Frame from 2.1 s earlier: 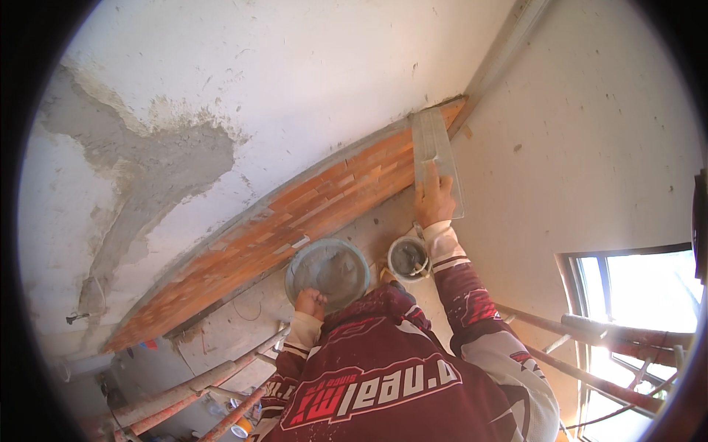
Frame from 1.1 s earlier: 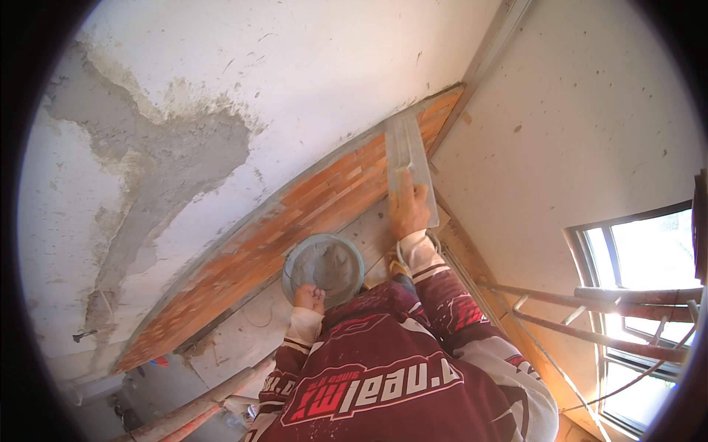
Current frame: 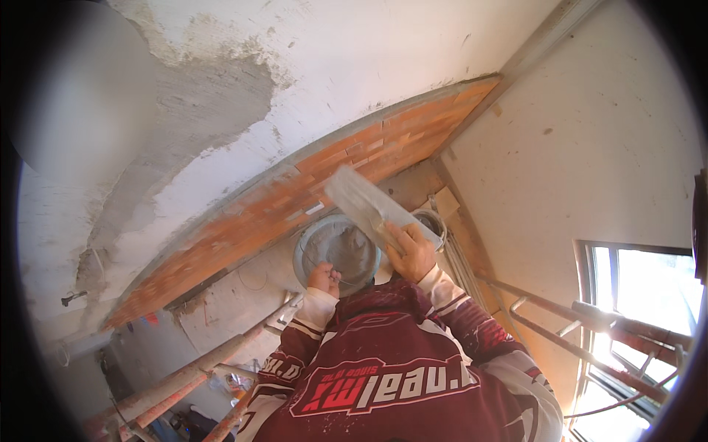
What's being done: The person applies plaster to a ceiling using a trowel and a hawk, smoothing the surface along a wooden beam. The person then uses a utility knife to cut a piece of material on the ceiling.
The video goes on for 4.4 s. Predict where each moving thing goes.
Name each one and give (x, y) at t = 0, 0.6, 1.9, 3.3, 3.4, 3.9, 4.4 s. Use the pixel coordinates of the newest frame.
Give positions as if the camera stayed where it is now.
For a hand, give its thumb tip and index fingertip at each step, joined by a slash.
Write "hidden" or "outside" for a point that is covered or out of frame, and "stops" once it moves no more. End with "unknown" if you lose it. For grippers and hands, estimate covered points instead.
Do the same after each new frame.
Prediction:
rectangular plastering trowel: (374, 212) (382, 286) (353, 273) stops
blue-grey mortar basin: (336, 254) (368, 263) (339, 261) stops
water bucket with brush: (429, 229) (429, 229) (429, 229) (405, 256) (397, 264) (380, 301) (395, 277)
left hand: (330, 264)/(325, 267) (361, 287)/(362, 285) (335, 274)/(326, 276) (378, 333)/(365, 319) (358, 361)/(341, 348) (303, 395)/(298, 387) (369, 363)/(370, 344)
right hand: (390, 247)/(388, 227) (379, 285)/(375, 274) (418, 323)/(427, 300) (412, 252)/(412, 254) (405, 260)/(406, 263) (395, 293)/(398, 297) (408, 270)/(410, 274)

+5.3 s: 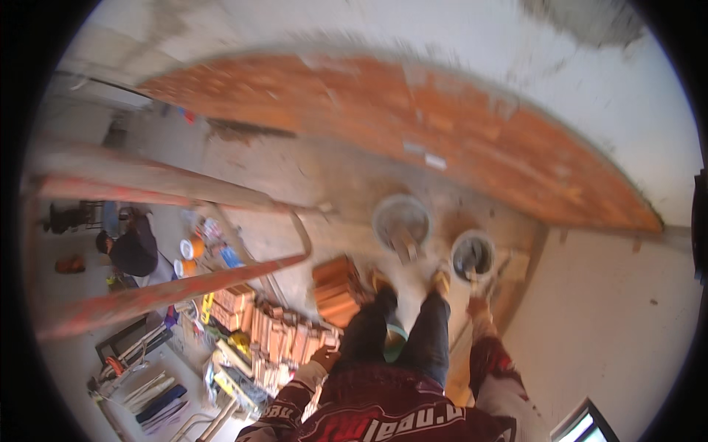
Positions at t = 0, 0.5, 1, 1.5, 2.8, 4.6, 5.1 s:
left hand: (338, 353)/(335, 350) (347, 345)/(348, 342) (309, 337)/(315, 332) (277, 328)/(279, 328) (124, 120)/(126, 120) (135, 81)/(137, 77) (139, 79)/(139, 79)
right hand: (466, 305)/(466, 302) (439, 298)/(445, 295) (430, 264)/(437, 256) (387, 263)/(392, 260) (171, 112)/(179, 108) (135, 100)/(140, 96) (135, 101)/(140, 98)

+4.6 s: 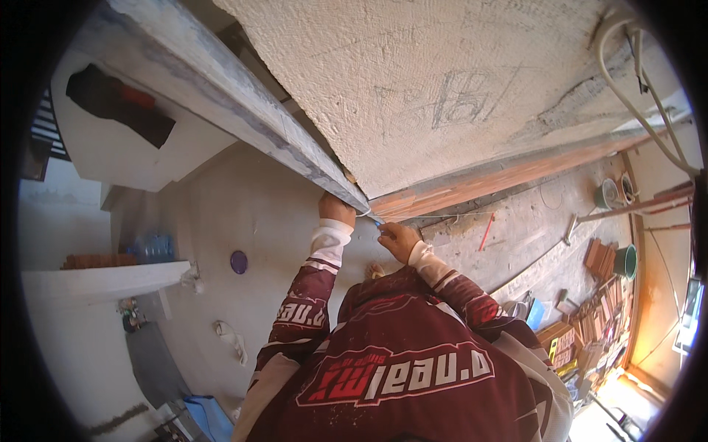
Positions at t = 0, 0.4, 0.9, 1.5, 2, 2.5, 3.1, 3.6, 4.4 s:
thin white string line: (366, 214) (371, 212) (375, 242) (372, 198) (370, 201) (376, 206) (373, 203) (379, 222) (387, 229)
left hand: (351, 195)/(347, 183) (333, 193)/(332, 192) (360, 242)/(363, 240) (358, 195)/(363, 190) (350, 196)/(350, 195) (352, 209)/(353, 210) (348, 203)/(346, 204) (353, 208)/(353, 211) (359, 214)/(362, 218)
right hand: (382, 238)/(384, 227) (383, 243)/(387, 231) (385, 218)/(373, 223) (381, 200)/(376, 196) (381, 201)/(375, 198) (393, 201)/(390, 204) (394, 199)/(395, 201) (387, 238)/(387, 244) (368, 244)/(357, 242)

